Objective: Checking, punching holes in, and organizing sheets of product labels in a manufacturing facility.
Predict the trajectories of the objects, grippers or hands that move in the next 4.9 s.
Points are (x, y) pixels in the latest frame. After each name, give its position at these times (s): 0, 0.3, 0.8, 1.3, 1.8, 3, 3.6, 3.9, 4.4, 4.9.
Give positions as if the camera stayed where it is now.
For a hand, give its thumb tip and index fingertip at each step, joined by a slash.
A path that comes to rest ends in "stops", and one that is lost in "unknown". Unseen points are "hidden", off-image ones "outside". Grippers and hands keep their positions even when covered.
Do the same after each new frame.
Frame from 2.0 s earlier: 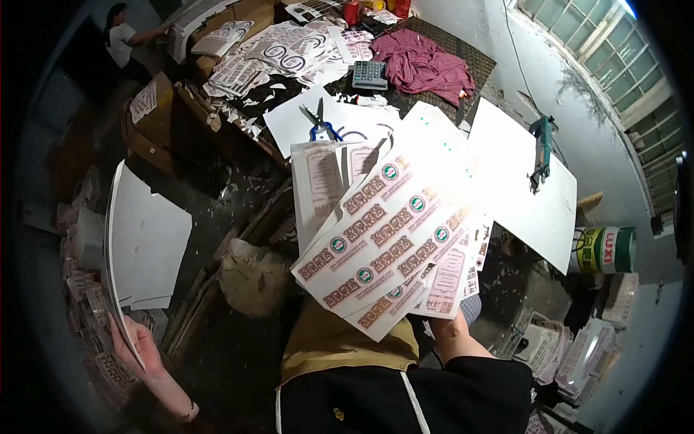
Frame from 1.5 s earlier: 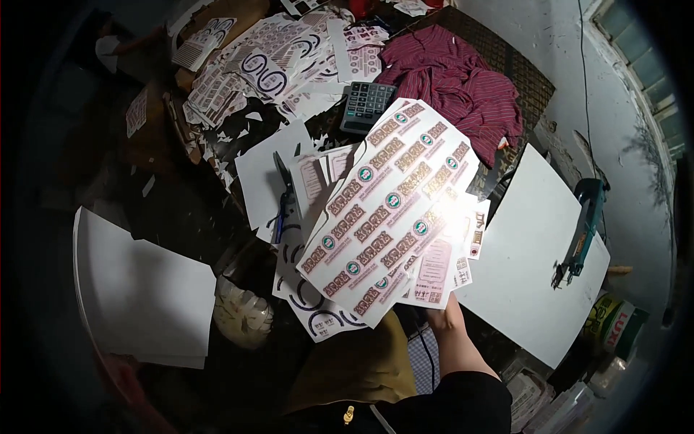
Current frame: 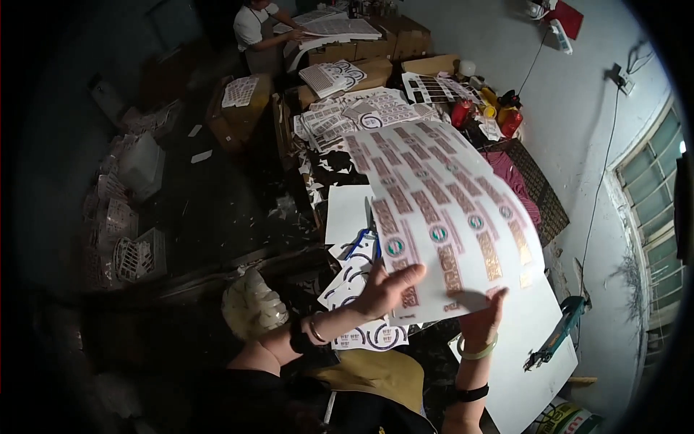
stack of pink and gold label sheets: (450, 217) (413, 260) (470, 275) (531, 310) (516, 328) (515, 346) (504, 352) (480, 359) stops
left hand: (417, 268)/(422, 251) (421, 302)/(424, 301) (391, 242)/(375, 222) (475, 268)/(480, 255) (485, 298)/(493, 280) (485, 300)/(493, 291) (481, 304)/(486, 300) (484, 307)/(489, 305) (489, 312)/(506, 320) (489, 309)/(505, 315)
right hand: (501, 284)/(480, 265) (461, 299)/(463, 291) (503, 311)/(509, 299) (556, 371)/(565, 363) (521, 376)/(529, 371) (527, 370)/(534, 365) (522, 380)/(522, 375) (490, 366)/(489, 360) (480, 369)/(483, 362) (480, 368)/(484, 361)

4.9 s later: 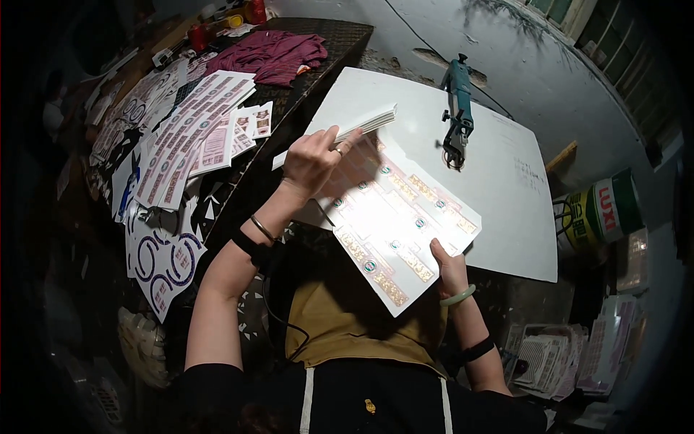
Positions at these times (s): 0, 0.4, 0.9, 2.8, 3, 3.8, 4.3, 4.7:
stack of pink and gold label sheets: (397, 217) (399, 218) (406, 236) stops
second stack of pink and gold label sheets: (345, 141) (347, 137) (337, 146) hidden hidden hidden hidden (246, 104)
left hand: (333, 144)/(361, 127) (329, 141)/(345, 131) (271, 122)/(284, 104) unknown
right hand: (434, 242)/(435, 230) (434, 240)/(435, 229) (448, 180)/(487, 141) (430, 260)/(431, 256) (438, 249)/(439, 241) (497, 199)/(505, 203) (493, 194)/(501, 200) (507, 255)/(501, 257)

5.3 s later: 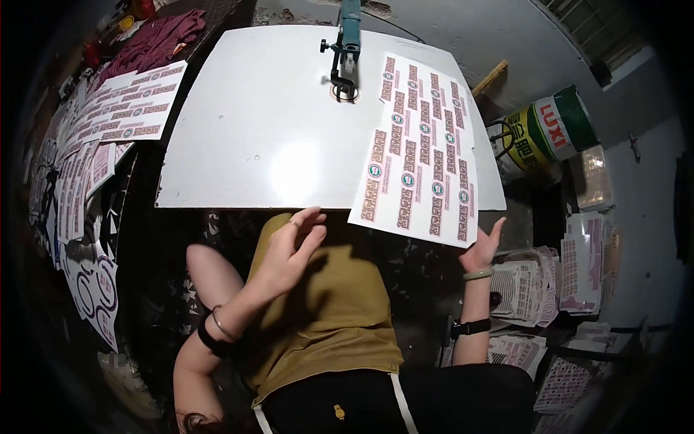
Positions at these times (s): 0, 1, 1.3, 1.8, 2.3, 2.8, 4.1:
stack of pink and gold label sheets: (421, 146) (413, 217) (426, 73) (346, 40) (320, 43) (325, 34) (327, 134)
left hand: (323, 232)/(321, 213) (374, 187)/(379, 180) (347, 64)/(348, 40) (245, 67)/(244, 41) (273, 130)/(274, 112) (271, 133)/(271, 118) (285, 200)/(293, 197)
right hand: (490, 216)/(466, 205) (467, 238)/(462, 217) (483, 147)/(481, 121) (459, 87)/(453, 55) (438, 23)/(429, 9) (421, 34)/(411, 21) (373, 77)/(373, 77)

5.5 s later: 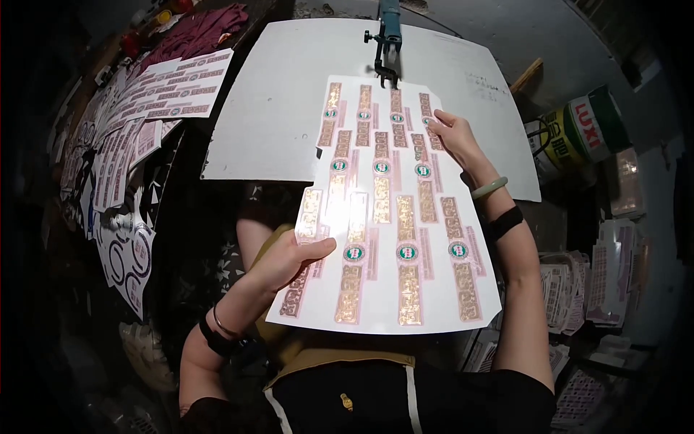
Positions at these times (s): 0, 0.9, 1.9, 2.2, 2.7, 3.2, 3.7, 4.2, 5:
left hand: (333, 243)/(341, 234) (332, 245)/(338, 231) (322, 233)/(328, 223) (326, 231)/(330, 220) (325, 234)/(330, 223) (325, 234)/(329, 225) (327, 234)/(331, 225) stops

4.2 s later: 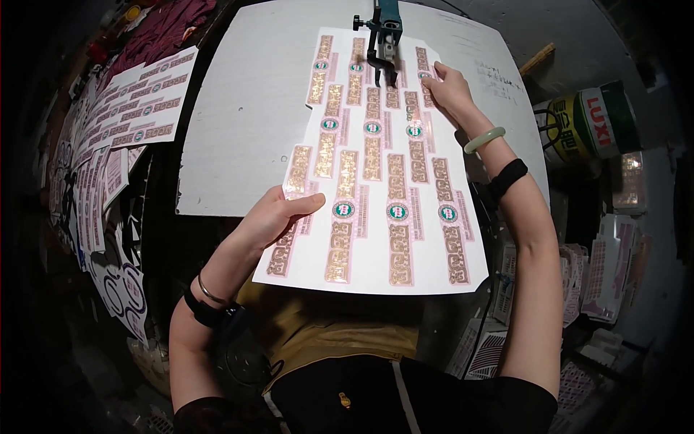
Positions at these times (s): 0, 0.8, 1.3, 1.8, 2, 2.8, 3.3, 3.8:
left hand: (322, 199)/(327, 190) (321, 197)/(325, 190) (322, 195)/(325, 188) (320, 196)/(325, 191) (321, 194)/(326, 190) (324, 195)/(328, 189) (317, 185)/(318, 180) (303, 173)/(302, 170)
right hand: (424, 79)/(434, 68) (421, 80)/(431, 70) (424, 75)/(431, 69) (423, 75)/(433, 66) (422, 77)/(434, 65) (422, 74)/(437, 60) (435, 76)/(439, 65) (441, 83)/(444, 72)

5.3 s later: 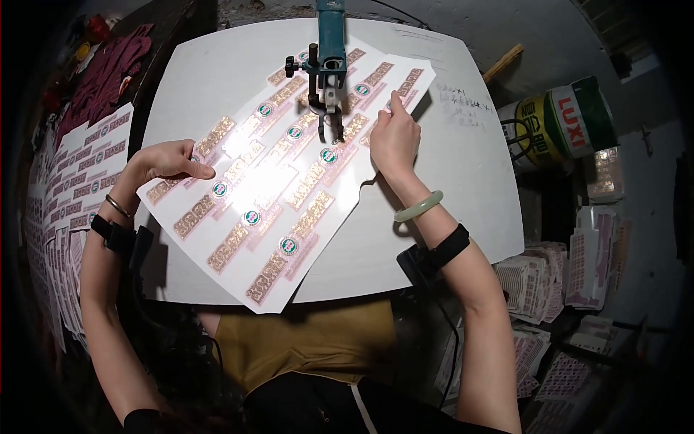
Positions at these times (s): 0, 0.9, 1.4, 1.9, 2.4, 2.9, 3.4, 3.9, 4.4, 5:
stack of pink and gold label sheets: (284, 157) (281, 150) (290, 146) (293, 150) (298, 121) stops
left hand: (212, 175)/(208, 178) (211, 166)/(206, 169) (227, 174)/(225, 176) (243, 196)/(243, 198) (254, 169)/(255, 173) (256, 162)/(254, 168) (254, 163)/(253, 166) (256, 161)/(254, 164) stops
right hand: (384, 114)/(395, 97) (382, 101)/(391, 85) (381, 83)/(389, 65) (372, 73)/(375, 53) (361, 48)/(361, 32) unknown

